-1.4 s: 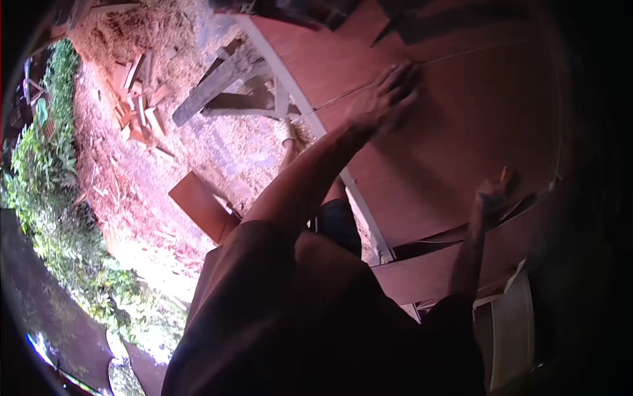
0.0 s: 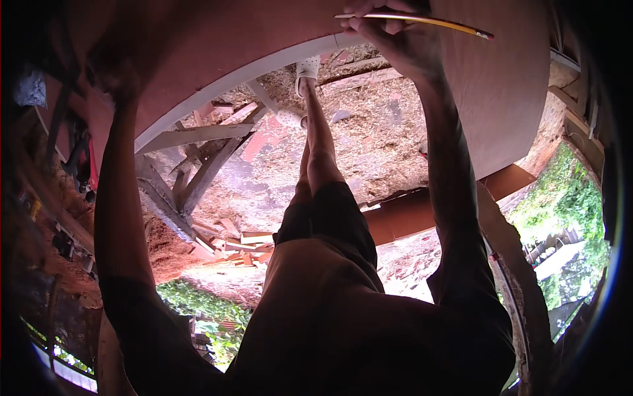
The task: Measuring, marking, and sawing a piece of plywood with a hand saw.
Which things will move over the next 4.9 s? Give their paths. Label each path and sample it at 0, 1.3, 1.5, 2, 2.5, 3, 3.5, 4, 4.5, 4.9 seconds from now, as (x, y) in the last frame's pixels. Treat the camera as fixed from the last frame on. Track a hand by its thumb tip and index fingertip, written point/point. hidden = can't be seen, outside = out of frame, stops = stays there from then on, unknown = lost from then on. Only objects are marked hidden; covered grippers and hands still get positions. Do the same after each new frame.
yellow pencil: (415, 20) (404, 17) (406, 16) (410, 14) (413, 12) outside hidden hidden hidden hidden
left hand: (125, 50)/(107, 47) (112, 52)/(94, 53) (114, 52)/(93, 52) (112, 50)/(93, 52) (114, 51)/(93, 54) (124, 56)/(103, 56) (120, 67)/(103, 58) (125, 72)/(106, 65) stops
right hand: (355, 18)/(359, 15) (350, 18)/(358, 20) (348, 18)/(357, 22) (342, 18)/(347, 18) (349, 13)/(354, 15) outside unknown

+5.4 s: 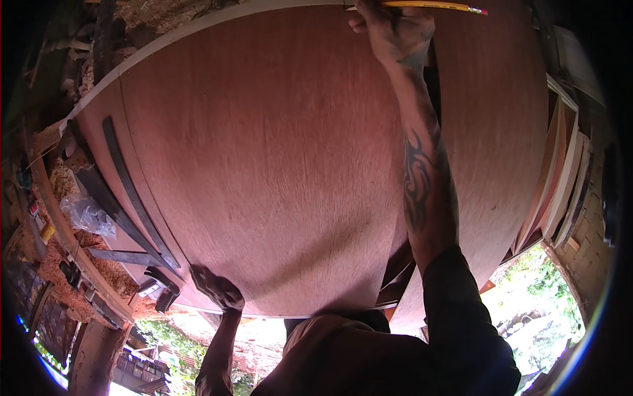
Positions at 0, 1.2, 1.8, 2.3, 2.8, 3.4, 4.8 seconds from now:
yellow pencil: (419, 4) (449, 18) (395, 263) (345, 307) (332, 294) (336, 285) (337, 305)
long plywood sheet: (492, 139) (492, 139) (453, 171) (446, 190) (431, 164) (439, 169) (418, 247)
right hand: outside/(368, 4) (408, 11)/(396, 19) (400, 271)/(423, 261) (369, 304)/(379, 293) (354, 292)/(360, 282) (357, 289)/(364, 275) (349, 310)/(353, 302)

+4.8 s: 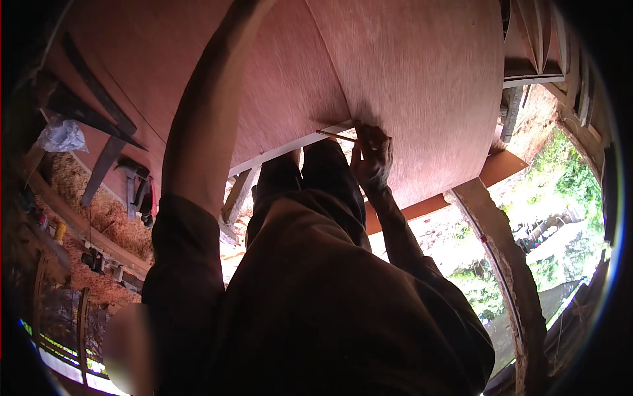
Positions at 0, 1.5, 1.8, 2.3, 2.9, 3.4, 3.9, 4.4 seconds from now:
yellow pencil: (341, 137) (314, 120) outside hidden (271, 31) (336, 155) hidden hidden
long plywood sheet: (420, 59) outside outside hidden outside (444, 79) (427, 6) (508, 10)
right hand: (361, 144)/(358, 124) (310, 126)/(305, 108) outside unknown

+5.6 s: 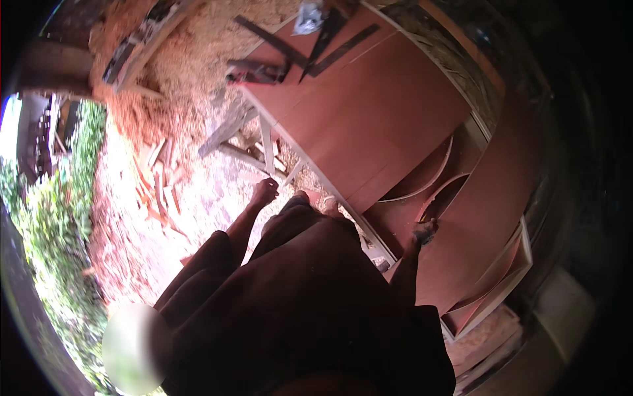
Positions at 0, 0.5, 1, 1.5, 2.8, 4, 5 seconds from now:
squarish plywood panel: (381, 124) (357, 126) (365, 147) (303, 153) (307, 162) (307, 162) (301, 173)
long plywood sheet: (485, 213) (409, 242) stops
claw hammer: (257, 65) (257, 65) (257, 65) (257, 65) (257, 65) (304, 39) (372, 30)
red and black hand plane: (255, 75) (255, 75) (255, 75) (255, 75) (255, 75) (277, 63) (362, 36)
left hand: (277, 185)/(277, 186) (246, 224)/(247, 224) (176, 212)/(180, 212) (167, 179)/(172, 181) (201, 66)/(203, 71) (275, 32)/(277, 36) (340, 28)/(346, 27)
right hand: (429, 222)/(435, 221) (402, 185)/(400, 196) (379, 226)/(386, 227) (296, 207)/(301, 215) (229, 100)/(225, 103) (257, 63)/(265, 71) (231, 151)/(234, 149)

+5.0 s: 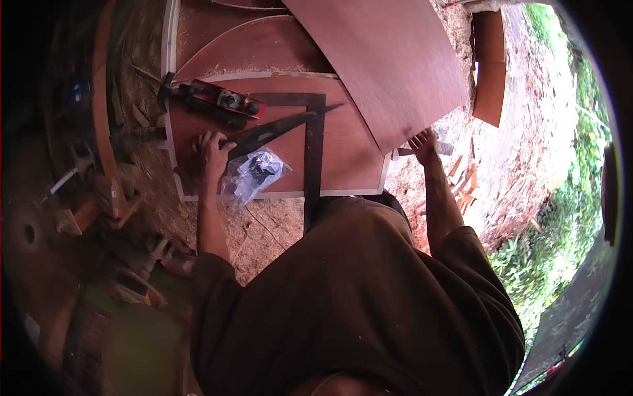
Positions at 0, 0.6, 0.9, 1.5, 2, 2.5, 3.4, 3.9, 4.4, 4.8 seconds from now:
squarish plywood panel: (386, 54) (347, 96) (355, 126) (351, 116) (342, 114) (347, 139) (334, 122) (330, 126) stops
hand saw with wooden handle: (259, 137) (214, 138) (330, 182) (424, 207) (458, 204) (442, 186) (439, 124) (426, 121) (433, 131) (433, 133)
left hand: (230, 141)/(221, 138) (189, 168)/(177, 164) (292, 188)/(281, 187) (308, 177)/(295, 173) (300, 203)/(291, 190) (279, 211)/(276, 197) (394, 51)/(385, 41) (397, 46)/(379, 39) (405, 47)/(380, 47) (406, 47)/(382, 45)
right hand: (430, 125)/(420, 127) (347, 185)/(344, 187) (336, 217)/(335, 208) (400, 239)/(400, 240) (434, 237)/(430, 235) (426, 221)/(420, 219) (432, 169)/(418, 170) (417, 165)/(411, 159) (427, 165)/(423, 155) (426, 170)/(422, 160)

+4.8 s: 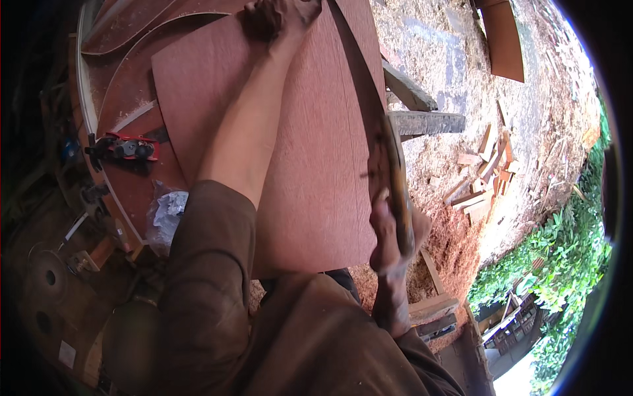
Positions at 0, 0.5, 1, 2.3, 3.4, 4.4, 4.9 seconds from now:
squarish plywood panel: (280, 131) (281, 132) (283, 128) (283, 127) (284, 127) (287, 126) (292, 119)
hand saw with wooden handle: (374, 104) (372, 96) (369, 72) (384, 114) (357, 51) (375, 111) (341, 22)
right hand: (378, 187)/(372, 166) (373, 156)/(366, 145) (368, 122)/(363, 122) (386, 185)/(379, 169) (364, 114)/(362, 112) (380, 173)/(373, 173) (352, 70)/(351, 75)

